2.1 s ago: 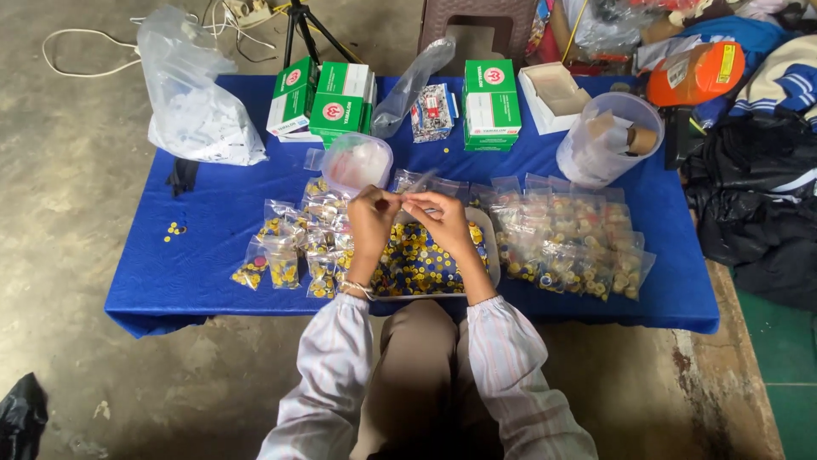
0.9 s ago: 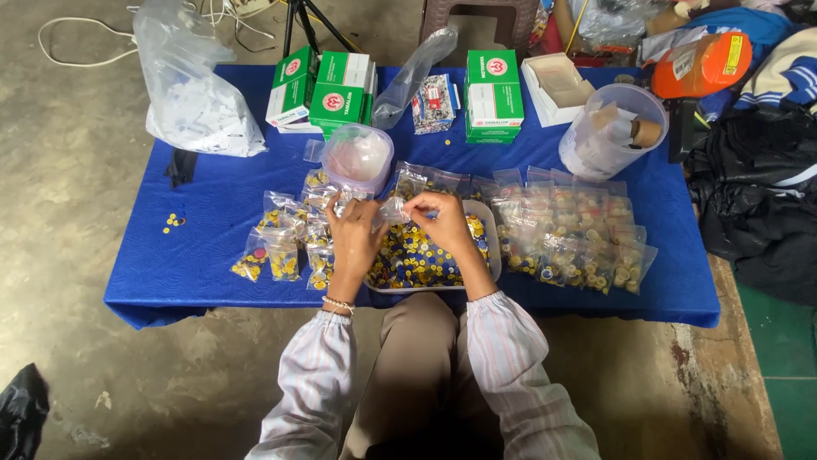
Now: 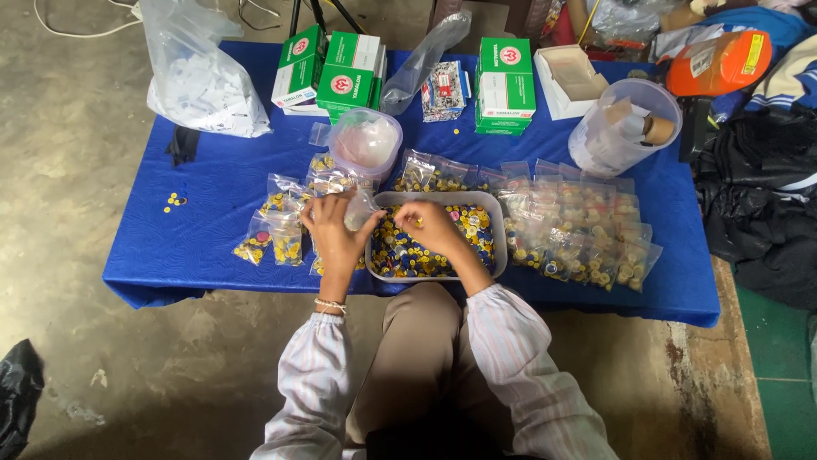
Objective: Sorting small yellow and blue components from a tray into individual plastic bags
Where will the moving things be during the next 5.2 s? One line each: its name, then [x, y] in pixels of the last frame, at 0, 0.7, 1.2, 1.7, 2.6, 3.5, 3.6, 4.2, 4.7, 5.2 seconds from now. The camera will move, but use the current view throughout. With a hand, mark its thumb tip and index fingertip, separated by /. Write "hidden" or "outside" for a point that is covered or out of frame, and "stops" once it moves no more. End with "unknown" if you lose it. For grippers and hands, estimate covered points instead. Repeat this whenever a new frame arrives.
small clear zip bag: [361, 210] [390, 217] [405, 224] [404, 226] [402, 223] [399, 221] [396, 220] [398, 226] stops
left hand: [381, 211]/[356, 198] [411, 223]/[391, 197] [421, 236]/[401, 209] [419, 238]/[403, 215] [410, 232]/[400, 198] [412, 228]/[400, 206] [409, 225]/[396, 206] [412, 233]/[400, 214] stops
right hand: [399, 222]/[394, 221] [411, 267]/[409, 260] [423, 223]/[419, 209] [415, 223]/[409, 207] [410, 224]/[409, 213] [432, 244]/[443, 252] [406, 256]/[431, 263] [425, 245]/[419, 236] [414, 218]/[407, 207] [415, 212]/[407, 204]

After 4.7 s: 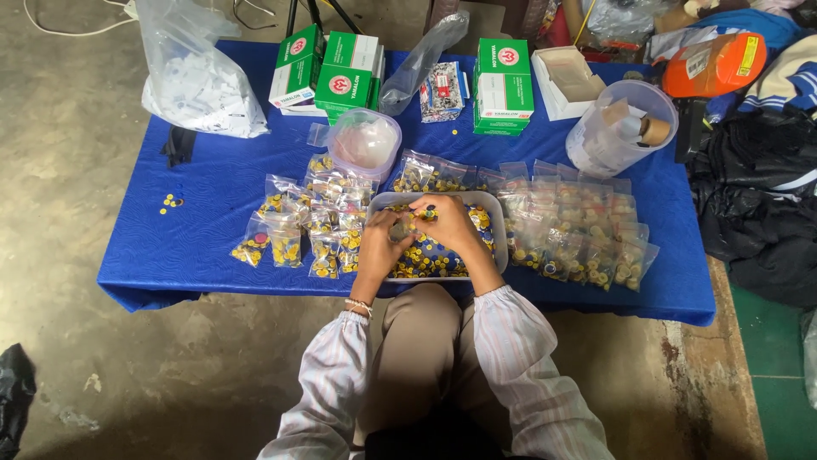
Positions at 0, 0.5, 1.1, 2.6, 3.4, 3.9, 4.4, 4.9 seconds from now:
small clear zip bag: [401, 229] [403, 225] [383, 213] [407, 228] [406, 229] [407, 229] [401, 221] [401, 225]
left hand: [414, 237]/[404, 217] [414, 233]/[404, 214] [393, 214]/[377, 194] [420, 237]/[406, 223] [418, 238]/[405, 222] [417, 236]/[406, 219] [412, 227]/[397, 215] [413, 234]/[398, 223]
right hand: [416, 218]/[408, 206] [417, 212]/[408, 203] [395, 250]/[389, 223] [419, 220]/[416, 206] [420, 220]/[413, 205] [420, 210]/[410, 201] [428, 254]/[430, 245] [429, 229]/[429, 224]

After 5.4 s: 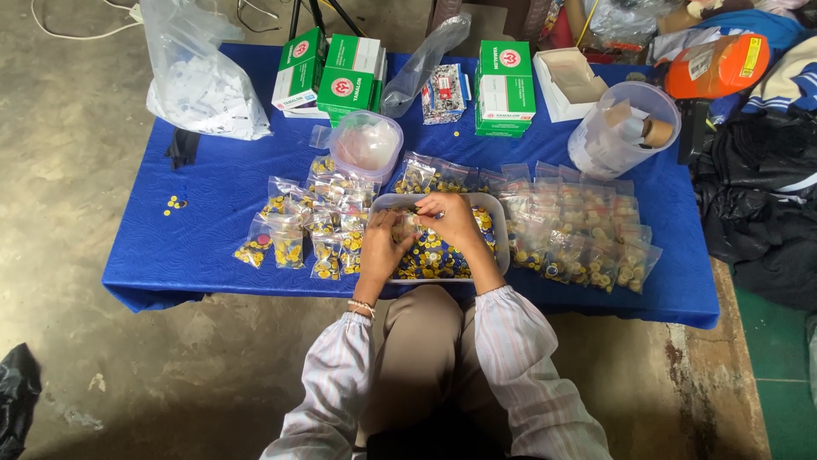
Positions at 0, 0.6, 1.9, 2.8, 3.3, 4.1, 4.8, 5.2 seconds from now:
small clear zip bag: [403, 227] [363, 225] [257, 248] stops
small clear zip bag: hidden hidden hidden [418, 169] [418, 188] [405, 205] stops
left hand: [416, 239]/[401, 227] [385, 227]/[364, 217] [352, 149]/[339, 136] [412, 158]/[405, 154] [421, 209]/[414, 198] [397, 218]/[399, 221] [388, 202]/[353, 177] [387, 206]/[370, 185]
right hand: [419, 221]/[415, 206] [428, 207]/[425, 195] [425, 219]/[427, 204] [417, 193]/[422, 184] [420, 203]/[421, 206] [413, 212]/[417, 215] [418, 204]/[413, 197] [419, 208]/[416, 199]

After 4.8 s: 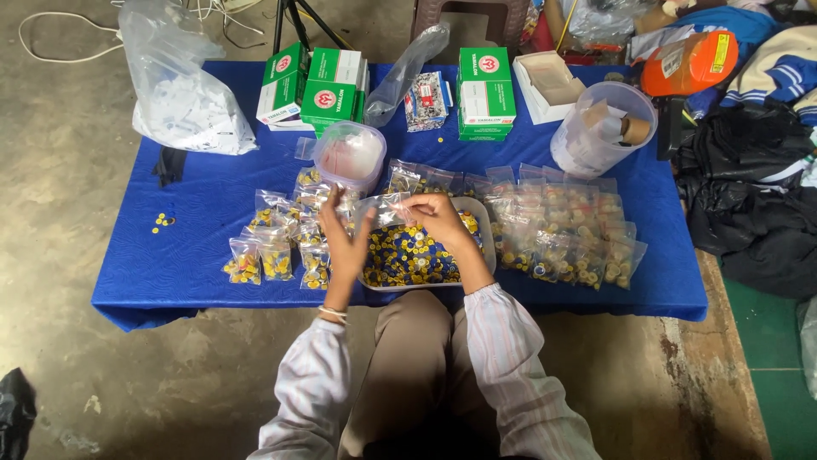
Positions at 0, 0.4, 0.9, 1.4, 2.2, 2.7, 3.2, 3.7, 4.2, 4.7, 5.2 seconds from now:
small clear zip bag: [383, 210] [384, 213] [391, 219] [377, 220] [393, 228] [395, 233] [396, 235] [394, 231] [394, 230] [380, 219] [379, 218]
left hand: [371, 209]/[335, 186] [370, 214]/[353, 194] [400, 221]/[389, 218] [388, 223]/[368, 204] [398, 236]/[388, 222] [408, 243]/[398, 223] [413, 241]/[401, 226] [410, 235]/[395, 221] [407, 239]/[393, 225] [402, 223]/[386, 214] [400, 221]/[383, 212]
right hand: [402, 210]/[397, 203] [402, 214]/[399, 205] [399, 214]/[399, 205] [396, 250]/[398, 242] [417, 240]/[416, 230] [408, 226]/[404, 213] [406, 226]/[405, 219] [404, 221]/[400, 211] [407, 216]/[397, 211] [438, 227]/[438, 223] [402, 274]/[403, 266]

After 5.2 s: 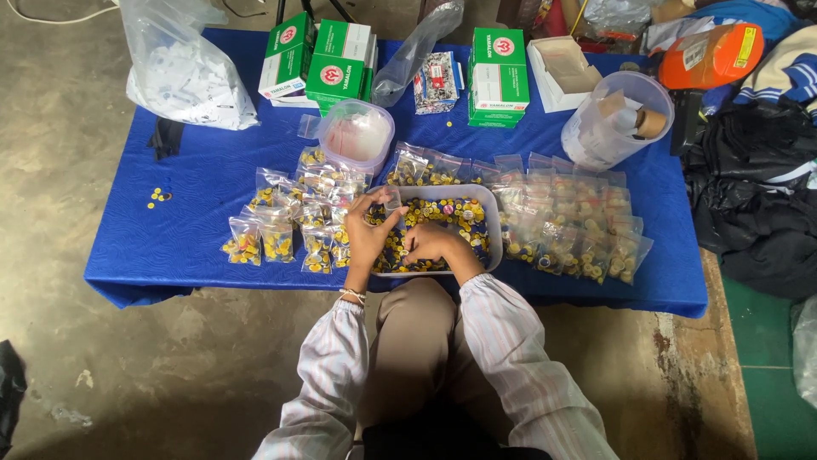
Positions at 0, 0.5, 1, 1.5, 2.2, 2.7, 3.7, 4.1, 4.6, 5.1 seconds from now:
small clear zip bag: [386, 202] [386, 203] [401, 215] [401, 216] [399, 215] [400, 211] [386, 203] [398, 210] [401, 217] [399, 217]
left hand: [408, 207]/[390, 196] [409, 206]/[391, 195] [413, 222]/[403, 203] [414, 223]/[401, 201] [413, 222]/[401, 202] [414, 221]/[400, 201] [405, 208]/[385, 188] [413, 217]/[398, 197] [415, 222]/[405, 201] [413, 224]/[402, 201]
right hand: [405, 261]/[406, 252] [417, 268]/[410, 258] [424, 203]/[421, 194] [411, 201]/[408, 192] [408, 197]/[398, 192] [436, 198]/[429, 196] [402, 272]/[396, 253] [425, 218]/[419, 204] [411, 210]/[406, 192] [414, 212]/[408, 194]

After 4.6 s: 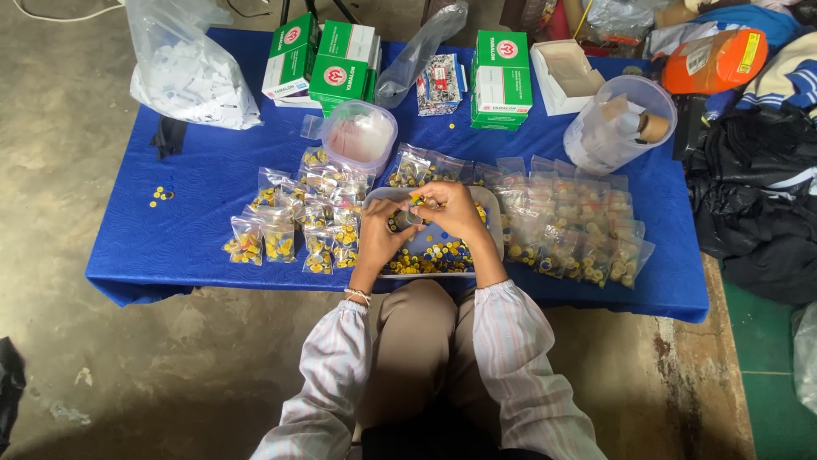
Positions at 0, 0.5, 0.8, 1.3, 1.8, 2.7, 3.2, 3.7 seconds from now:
small clear zip bag: [403, 218] [401, 218] [401, 218] [403, 217] [398, 211] [405, 216] [404, 214] [283, 241]
left hand: [418, 224]/[408, 202] [415, 226]/[405, 203] [416, 226]/[406, 202] [415, 227]/[404, 205] [416, 216]/[402, 201] [421, 222]/[407, 200] [420, 220]/[406, 196] [311, 236]/[284, 219]
right hand: [414, 211]/[409, 193] [417, 214]/[411, 195] [419, 208]/[408, 195] [422, 208]/[402, 200] [437, 224]/[438, 224] [424, 202]/[422, 189] [428, 199]/[425, 188] [427, 224]/[427, 204]

